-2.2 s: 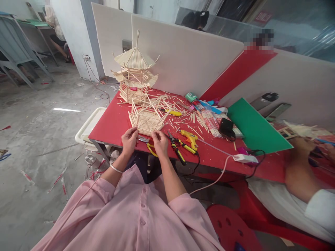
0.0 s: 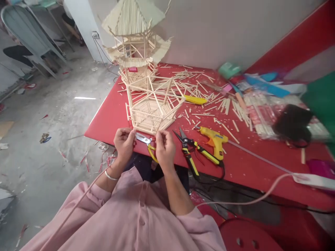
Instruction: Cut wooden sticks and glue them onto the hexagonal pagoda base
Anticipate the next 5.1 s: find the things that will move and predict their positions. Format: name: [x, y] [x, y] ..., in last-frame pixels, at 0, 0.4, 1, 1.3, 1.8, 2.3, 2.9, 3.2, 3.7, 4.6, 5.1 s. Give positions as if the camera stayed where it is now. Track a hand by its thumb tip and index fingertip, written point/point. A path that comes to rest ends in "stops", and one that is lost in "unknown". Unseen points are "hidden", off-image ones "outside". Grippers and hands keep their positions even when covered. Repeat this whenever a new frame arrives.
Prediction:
yellow hot glue gun: [216, 140] [216, 140] [216, 140] [216, 140] [216, 140] [216, 140] [222, 140] [192, 149] [179, 138] [157, 143] [151, 142]
scissors with red and yellow handles: [150, 145] [150, 145] [156, 150] [156, 149] [157, 153] [163, 146] stops
thin wooden stick: [145, 135] [143, 141] [151, 136] [151, 134] [149, 136] [149, 137] [149, 137] [150, 137] [151, 137] [140, 131] [138, 133]
left hand: [134, 130]/[130, 134] [134, 133]/[133, 134] [154, 134]/[151, 134] [152, 132]/[153, 134] [150, 135]/[152, 135] [150, 135]/[153, 137] [150, 136]/[153, 137] [150, 136]/[154, 137] [152, 137]/[155, 138] [138, 131]/[139, 128] [136, 133]/[139, 135]
right hand: [159, 133]/[157, 134] [155, 153]/[153, 147] [160, 152]/[159, 145] [159, 152]/[160, 147] [158, 161]/[159, 151] [185, 146]/[186, 140] [212, 155]/[218, 149] [185, 160]/[191, 157] [177, 153]/[183, 146] [154, 155]/[163, 146] [148, 151]/[155, 143]

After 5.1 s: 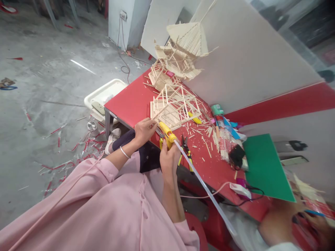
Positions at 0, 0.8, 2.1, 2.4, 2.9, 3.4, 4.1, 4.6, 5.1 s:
yellow hot glue gun: [167, 134] [213, 161] [207, 158] stops
thin wooden stick: [156, 123] [159, 133] [162, 136] stops
left hand: [154, 123]/[155, 126] [160, 133]/[159, 136] [161, 133]/[168, 133] [163, 132]/[164, 136] [162, 133]/[169, 136] [166, 135]/[163, 139] [161, 136]/[168, 135] [163, 134]/[162, 139] [162, 135]/[164, 138]
right hand: [166, 140]/[169, 136] [208, 162]/[203, 166] [162, 142]/[163, 137] [161, 140]/[163, 134] [162, 141]/[164, 134] [163, 141]/[160, 138] [164, 139]/[163, 135] [164, 137]/[160, 139] [165, 137]/[161, 138]

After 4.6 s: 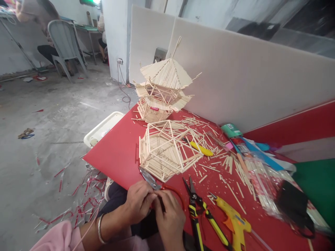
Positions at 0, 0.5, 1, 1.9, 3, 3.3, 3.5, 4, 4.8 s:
scissors with red and yellow handles: [162, 188] [162, 188] [162, 188] [158, 189] [161, 209] [156, 205] [156, 200] [160, 200] [160, 200]
left hand: [153, 193]/[153, 200] [154, 192]/[157, 196] [151, 191]/[158, 193] [146, 189]/[144, 193] [121, 170]/[127, 161] [131, 168]/[130, 172] [131, 168]/[134, 169] [136, 200]/[131, 211] [131, 178]/[134, 177]
right hand: [157, 196]/[155, 194] [158, 196]/[155, 192] [157, 195]/[155, 193] [165, 207]/[164, 194] [166, 222]/[167, 201] [161, 218]/[159, 197] [160, 210]/[157, 191] [123, 229]/[128, 201] unknown

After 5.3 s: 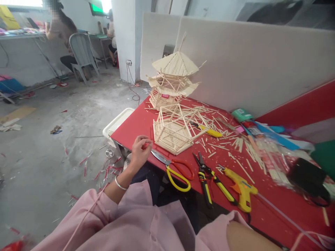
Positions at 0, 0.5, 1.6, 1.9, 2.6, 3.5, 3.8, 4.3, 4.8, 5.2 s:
scissors with red and yellow handles: [174, 168] [174, 168] [171, 167] [170, 168] [217, 166] [199, 135] stops
hexagonal wooden stick pagoda base: [175, 131] [175, 131] [175, 131] [173, 129] [172, 130] [168, 132] stops
left hand: [150, 144]/[152, 144] [153, 145]/[155, 144] [157, 147]/[157, 149] [160, 147]/[158, 147] [156, 142]/[155, 143] [150, 141]/[148, 143] [151, 139]/[150, 140] [150, 138]/[150, 139] [148, 141]/[148, 141] [164, 152]/[159, 161]

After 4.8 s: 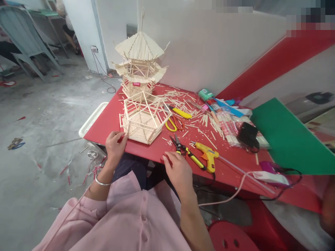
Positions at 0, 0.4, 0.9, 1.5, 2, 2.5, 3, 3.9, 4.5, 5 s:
left hand: [126, 134]/[126, 135] [142, 142]/[139, 152] [147, 146]/[147, 151] [151, 146]/[151, 152] [153, 146]/[152, 152] [151, 145]/[152, 150] [144, 143]/[145, 147] [142, 143]/[144, 144] [129, 139]/[130, 141] [138, 142]/[136, 142]
right hand: [166, 156]/[164, 153] [160, 156]/[159, 160] [153, 152]/[148, 148] [154, 149]/[151, 146] [156, 149]/[153, 143] [155, 147]/[152, 142] [158, 145]/[157, 134] [160, 138]/[160, 126] [151, 147]/[151, 136] [153, 143]/[153, 136]

